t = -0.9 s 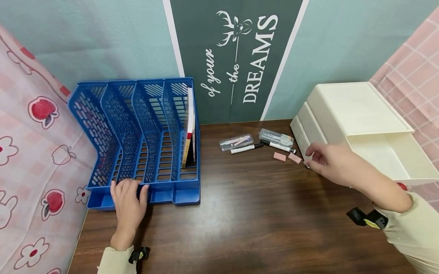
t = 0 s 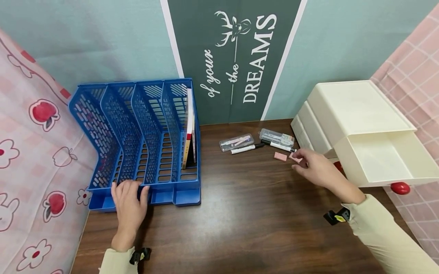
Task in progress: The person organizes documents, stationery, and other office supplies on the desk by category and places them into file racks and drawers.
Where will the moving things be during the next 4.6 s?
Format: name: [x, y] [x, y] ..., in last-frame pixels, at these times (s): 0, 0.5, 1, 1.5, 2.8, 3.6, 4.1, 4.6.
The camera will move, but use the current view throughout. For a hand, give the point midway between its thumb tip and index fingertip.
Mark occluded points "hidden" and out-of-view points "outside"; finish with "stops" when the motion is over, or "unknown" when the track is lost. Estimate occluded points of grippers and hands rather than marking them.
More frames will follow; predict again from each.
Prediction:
pink eraser: [281, 157] [281, 157] [281, 157] [277, 156] [279, 161] [281, 164] [291, 163] [306, 156]
right hand: [299, 164] [293, 160] [287, 157] [284, 157] [285, 162] [290, 166] [298, 164] [313, 158]

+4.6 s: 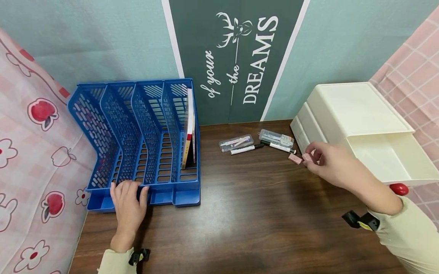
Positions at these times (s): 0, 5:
pink eraser: [307, 158] [365, 176]

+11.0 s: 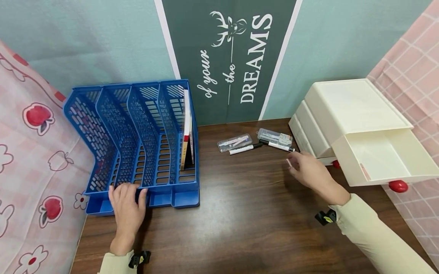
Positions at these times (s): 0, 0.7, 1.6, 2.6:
pink eraser: [289, 163] [295, 162] [311, 156] [337, 154]
right hand: [295, 164] [301, 162] [317, 158] [345, 157]

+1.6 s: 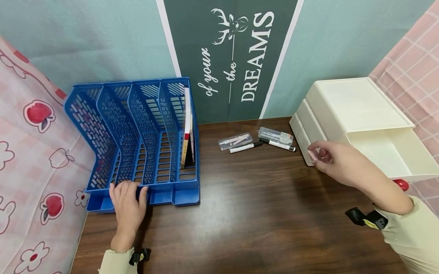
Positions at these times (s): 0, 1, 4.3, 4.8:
pink eraser: [312, 155] [339, 153] hidden [362, 158]
right hand: [317, 157] [346, 156] unknown

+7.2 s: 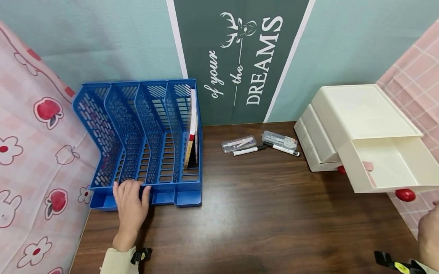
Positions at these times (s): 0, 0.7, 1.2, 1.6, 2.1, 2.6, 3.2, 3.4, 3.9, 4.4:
cream drawer with red knob: [392, 164] [392, 164] [391, 164] [392, 164] [392, 163] [391, 159] [388, 154] [386, 152] [384, 147] [382, 145]
right hand: outside [430, 192] [421, 192] [422, 191] [422, 188] [419, 179] [409, 167] [405, 163] [397, 152] [391, 146]

